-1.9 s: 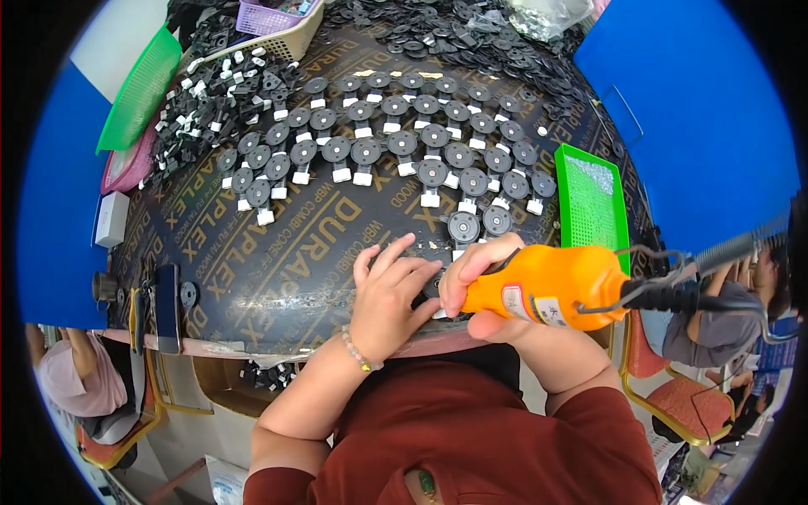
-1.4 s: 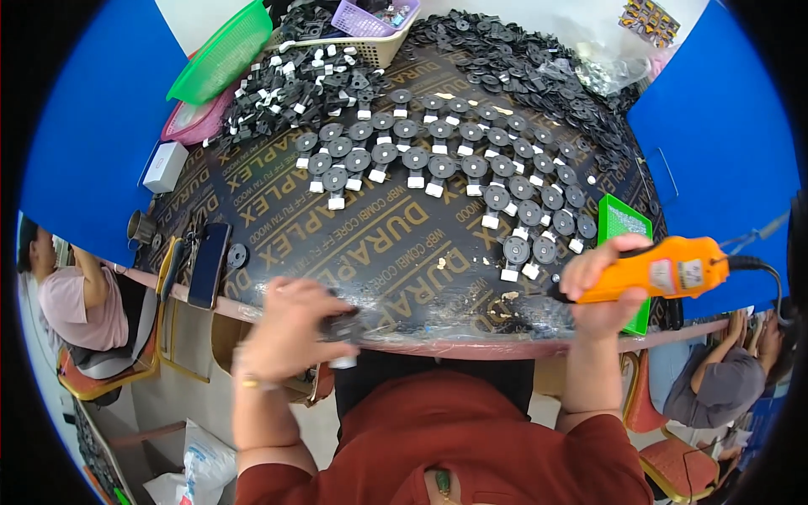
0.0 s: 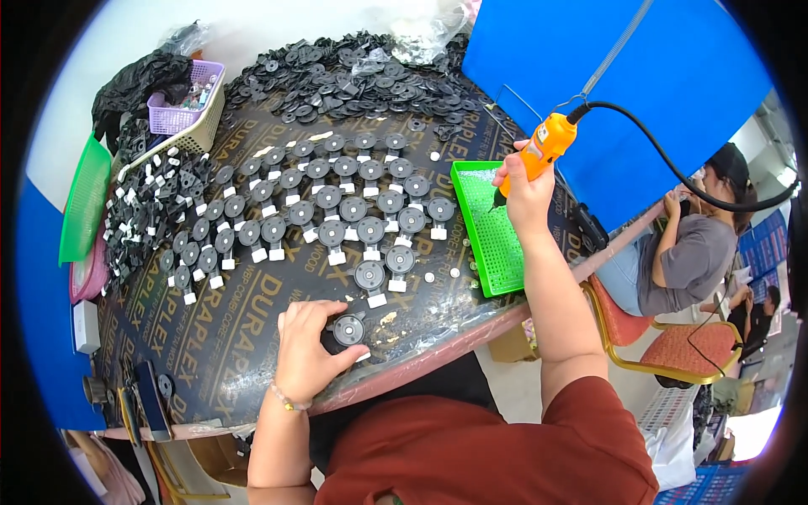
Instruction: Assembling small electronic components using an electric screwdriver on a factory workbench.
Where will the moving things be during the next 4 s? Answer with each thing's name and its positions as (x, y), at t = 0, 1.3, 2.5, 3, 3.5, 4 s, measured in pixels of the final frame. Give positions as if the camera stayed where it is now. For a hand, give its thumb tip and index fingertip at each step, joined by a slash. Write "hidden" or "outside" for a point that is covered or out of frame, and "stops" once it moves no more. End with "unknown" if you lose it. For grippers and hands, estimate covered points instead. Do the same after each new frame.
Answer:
orange electric screwdriver: (537, 154) (404, 257) (550, 206) (403, 275) (430, 265) (547, 164)
left hand: (360, 349)/(344, 311) (369, 344)/(352, 313) (376, 350)/(357, 320) (378, 349)/(357, 323) (380, 347)/(361, 321) (374, 346)/(354, 320)
right hand: (507, 156)/(518, 146) (360, 315)/(351, 263) (519, 229)/(498, 181) (359, 334)/(343, 279) (401, 312)/(377, 256) (520, 164)/(525, 157)

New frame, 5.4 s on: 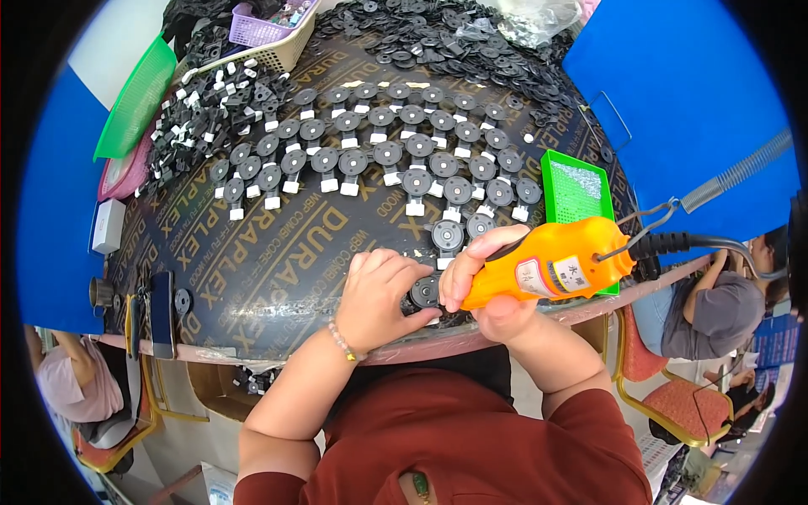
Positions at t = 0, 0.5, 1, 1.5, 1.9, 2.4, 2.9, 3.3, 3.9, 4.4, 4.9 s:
orange electric screwdriver: (545, 266) (529, 291) (618, 270) (603, 246) (655, 198) (630, 174) (654, 195) (562, 243) (516, 239) (633, 159) (625, 162)
black disc part with white connector: (427, 293) (424, 293) (309, 352) hidden hidden hidden hidden hidden hidden hidden hidden
black disc part with white connector: (234, 189) (234, 189) (234, 189) (233, 193) (275, 254) (417, 289) (416, 291) (421, 289) stops
left hand: (429, 312)/(428, 272) (427, 308)/(427, 275) (327, 367)/(316, 328) (242, 204)/(236, 190) (291, 266)/(279, 236) (423, 312)/(418, 273) (422, 311)/(412, 273) (425, 309)/(416, 273) (430, 309)/(420, 274) (429, 309)/(420, 279) (426, 315)/(421, 272)
right hand: (505, 316)/(479, 246) (466, 336)/(461, 272) (610, 306)/(571, 228) (606, 276)/(573, 205) (636, 193)/(635, 174) (609, 170)/(610, 159) (639, 191)/(632, 169) (520, 298)/(491, 215) (456, 289)/(450, 236) (602, 157)/(608, 149) (594, 158)/(603, 152)

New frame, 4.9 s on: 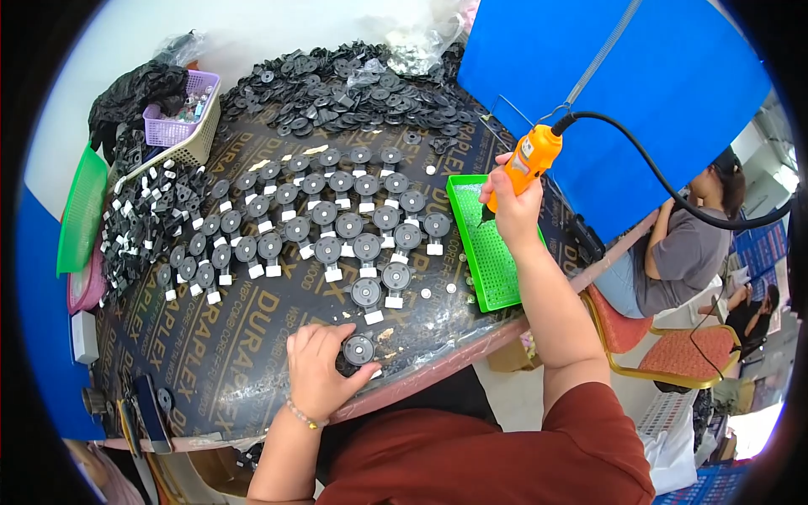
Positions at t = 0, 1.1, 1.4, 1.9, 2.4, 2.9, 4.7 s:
orange electric screwdriver: (525, 164) (404, 299) (400, 307) (510, 210) (520, 164) (565, 194) (491, 275)
left hand: (372, 368)/(352, 332) (375, 365)/(355, 341) (375, 364)/(353, 343) (374, 365)/(354, 339) (369, 365)/(354, 337) (374, 365)/(355, 334) (171, 290)/(161, 279)
right hand: (491, 172)/(501, 162) (368, 356)/(344, 297) (357, 364)/(342, 312) (466, 234)/(448, 188) (493, 168)/(495, 161) (545, 201)/(521, 173) (484, 308)/(449, 247)

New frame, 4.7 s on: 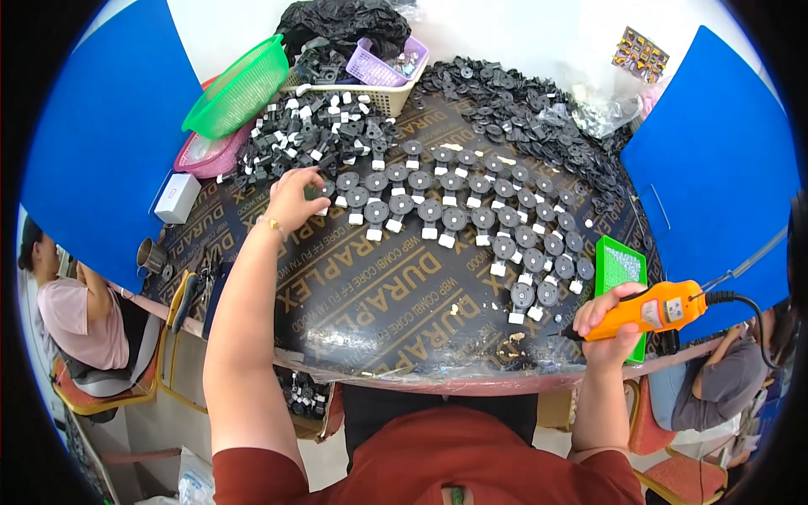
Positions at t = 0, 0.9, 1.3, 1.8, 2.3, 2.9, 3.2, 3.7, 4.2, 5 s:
orange electric screwdriver: (644, 312) (664, 248) (665, 248) (644, 295) (611, 304) (694, 293) (683, 271) (673, 262) (683, 269) (589, 284)
black disc part with white connector: (322, 191) (482, 322) stops
left hand: (319, 203)/(314, 188) (479, 344)/(483, 308) (482, 335)/(477, 302) (485, 337)/(493, 317) (486, 336)/(483, 330) (532, 364)/(538, 357) (604, 348)/(601, 343) (574, 352)/(580, 337) (479, 334)/(476, 298) (482, 339)/(480, 307)
right hand: (638, 330)/(620, 284) (646, 241)/(647, 236) (645, 241)/(650, 236) (635, 319)/(606, 275) (593, 335)/(563, 283) (682, 290)/(679, 271) (667, 264)/(667, 257) (652, 258)/(657, 252) (667, 264)/(669, 255) (542, 310)/(543, 262)

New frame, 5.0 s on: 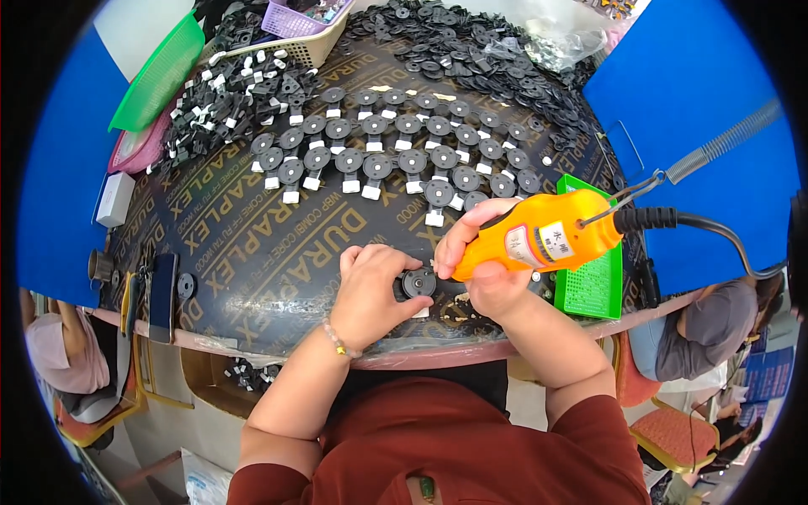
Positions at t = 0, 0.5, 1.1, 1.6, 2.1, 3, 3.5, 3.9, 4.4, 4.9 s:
orange electric screwdriver: (537, 237) (517, 235) (658, 204) (650, 211) (656, 213) (530, 248) (608, 221) (647, 198) (649, 205) (672, 241)
black disc part with white connector: (419, 283) (418, 285) (428, 295) stops
left hand: (423, 304)/(415, 268) (424, 304)/(415, 271) (432, 316)/(428, 276) stops
right hand: (471, 277)/(471, 211) (446, 277)/(448, 231) (635, 195)/(640, 190) (631, 200)/(633, 195) (636, 204)/(640, 196) (473, 286)/(461, 232) (575, 244)/(553, 189) (624, 191)/(629, 186) (631, 196)/(630, 189) (659, 243)/(649, 207)

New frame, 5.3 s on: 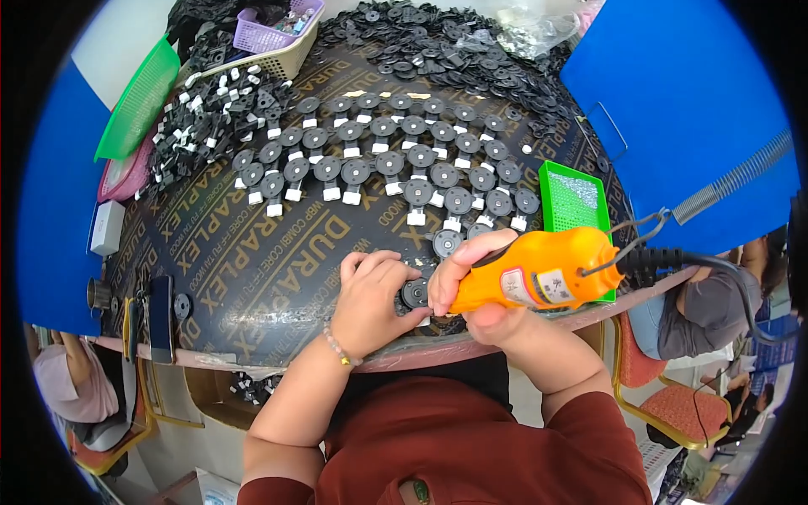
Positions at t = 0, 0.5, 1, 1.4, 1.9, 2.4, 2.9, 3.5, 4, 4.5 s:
orange electric screwdriver: (533, 273) (504, 287) (629, 236) (611, 237) (634, 162) (624, 168) (627, 170) (631, 228) (510, 227) (500, 218)
black disc part with white connector: (271, 184) (271, 184) (271, 184) (273, 185) (380, 283) (404, 281) (405, 281) stops
left hand: (422, 311)/(415, 279) (423, 309)/(416, 279) (259, 390)/(239, 344) (280, 201)/(275, 193) (380, 297)/(383, 265) (405, 307)/(402, 263) (404, 301)/(402, 266) (409, 302)/(406, 268) (413, 301)/(409, 268) (417, 301)/(410, 268)
right hand: (489, 330)/(463, 256) (419, 346)/(431, 282) (637, 254)/(601, 195) (596, 258)/(574, 198) (614, 157)/(616, 152) (599, 164)/(605, 159) (603, 164)/(608, 160) (618, 256)/(580, 190) (455, 272)/(449, 205) (437, 272)/(433, 216)

